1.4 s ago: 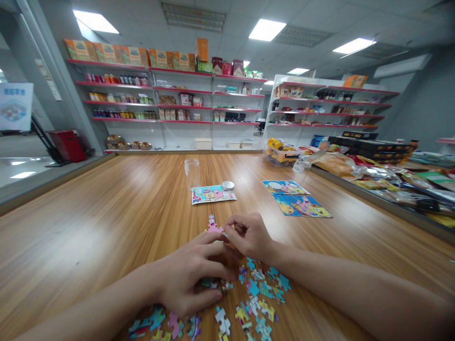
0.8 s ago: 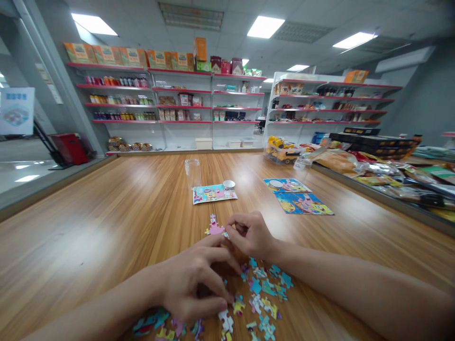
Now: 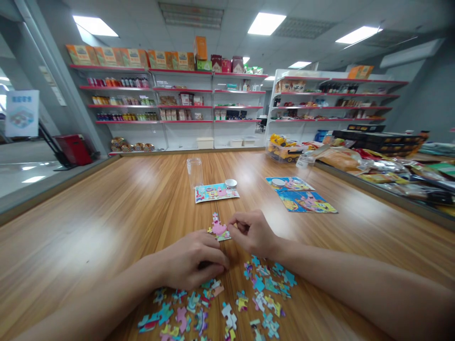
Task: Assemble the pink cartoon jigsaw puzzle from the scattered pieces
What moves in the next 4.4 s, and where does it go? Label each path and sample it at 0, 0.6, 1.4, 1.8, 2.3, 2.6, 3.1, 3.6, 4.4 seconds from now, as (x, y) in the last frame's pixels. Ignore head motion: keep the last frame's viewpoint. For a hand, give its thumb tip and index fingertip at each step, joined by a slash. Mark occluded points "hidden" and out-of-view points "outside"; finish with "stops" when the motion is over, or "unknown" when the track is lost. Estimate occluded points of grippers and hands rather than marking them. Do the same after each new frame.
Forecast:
left hand: (224, 268)/(229, 277) (216, 237)/(221, 238) (216, 248)/(224, 244) (215, 249)/(227, 241) (215, 250)/(226, 244) (215, 251)/(228, 244) (209, 239)/(214, 241) (211, 241)/(224, 238) (209, 239)/(223, 238)
right hand: (229, 227)/(230, 234) (229, 232)/(228, 238) (224, 246)/(234, 256) (229, 248)/(226, 253) (230, 247)/(225, 253) (230, 248)/(225, 253) (225, 247)/(219, 248) (227, 258)/(223, 263) (228, 258)/(224, 265)

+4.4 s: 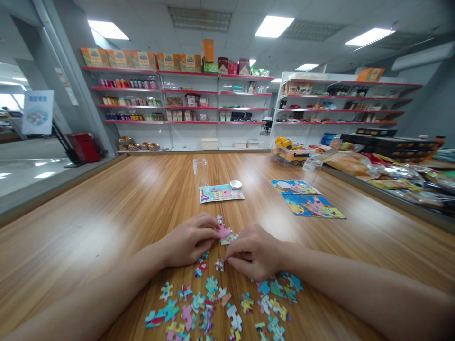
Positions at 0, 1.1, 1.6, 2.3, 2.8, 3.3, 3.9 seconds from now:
left hand: (215, 240)/(228, 240) (219, 240)/(224, 239) (219, 239)/(222, 240) (209, 222)/(214, 227) (212, 225)/(214, 230) (210, 231)/(218, 237) (215, 259)/(218, 265)

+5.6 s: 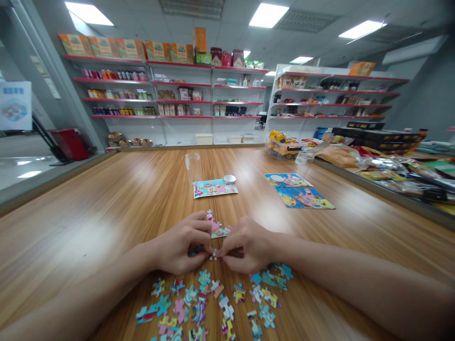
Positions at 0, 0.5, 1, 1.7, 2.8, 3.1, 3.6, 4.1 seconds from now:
small white multicolored puzzle piece: (214, 255) (204, 259) stops
left hand: (208, 252)/(210, 260) (204, 221)/(208, 227) (213, 239)/(218, 232) (209, 232)/(208, 238) (212, 236)/(218, 237) (212, 236)/(217, 238) stops
right hand: (229, 257)/(223, 263) (239, 263)/(240, 267) (227, 239)/(229, 243) (221, 240)/(226, 239) (223, 235)/(226, 237) stops

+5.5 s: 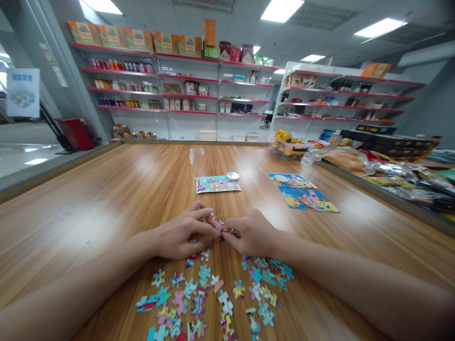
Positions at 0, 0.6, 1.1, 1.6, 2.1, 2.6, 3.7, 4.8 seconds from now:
left hand: (211, 242)/(222, 244) (209, 240)/(220, 240) (208, 240)/(220, 241) (209, 240)/(219, 241) (207, 238)/(215, 241) (208, 234)/(215, 241) (206, 218)/(214, 218) (215, 229)/(217, 225)
right hand: (225, 232)/(230, 237) (259, 340)/(278, 313) (229, 321)/(240, 302) (210, 283)/(215, 283) (215, 259)/(216, 264) (216, 256)/(224, 260) (218, 255)/(213, 257) (223, 255)/(212, 262)

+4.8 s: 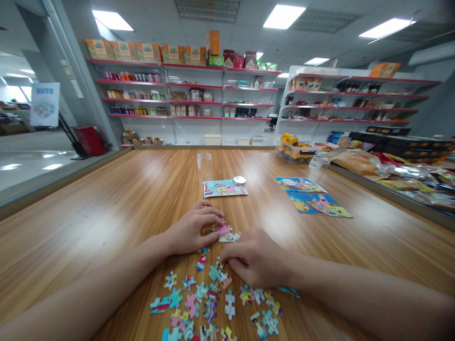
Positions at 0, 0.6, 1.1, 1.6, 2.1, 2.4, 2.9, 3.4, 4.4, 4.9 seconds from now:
left hand: (225, 234)/(226, 229) (225, 234)/(226, 229) (225, 234)/(226, 229) (218, 226)/(225, 224) (222, 233)/(225, 232) stops
right hand: (233, 260)/(222, 266) (228, 263)/(225, 259) (222, 265)/(223, 257) (231, 262)/(225, 263) (229, 259)/(227, 263) (229, 259)/(229, 265) (230, 255)/(230, 260) stops

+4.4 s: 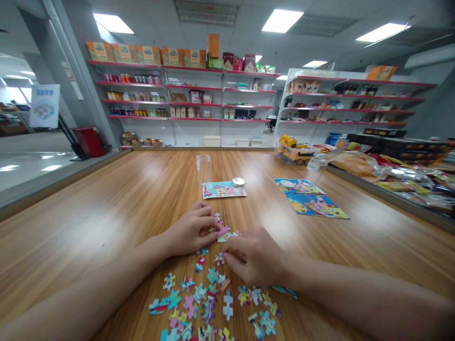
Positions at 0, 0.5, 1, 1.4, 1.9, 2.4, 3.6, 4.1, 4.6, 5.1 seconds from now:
partly assembled pink cartoon puzzle section: (223, 231) (223, 231) (223, 232) (224, 232) (225, 232) (224, 233) (227, 233) (227, 235) (226, 234) (228, 243)
pale pastel puzzle piece: hidden hidden hidden hidden hidden hidden (255, 296) (253, 295) (251, 293) (237, 219)
right hand: (229, 255)/(229, 261) (229, 255)/(230, 260) (230, 255)/(231, 260) (230, 255)/(231, 260) (230, 255)/(233, 262) (229, 257)/(234, 265) (249, 233)/(255, 238) (252, 291)/(248, 284) (256, 303)/(257, 292) (234, 221)/(241, 220)

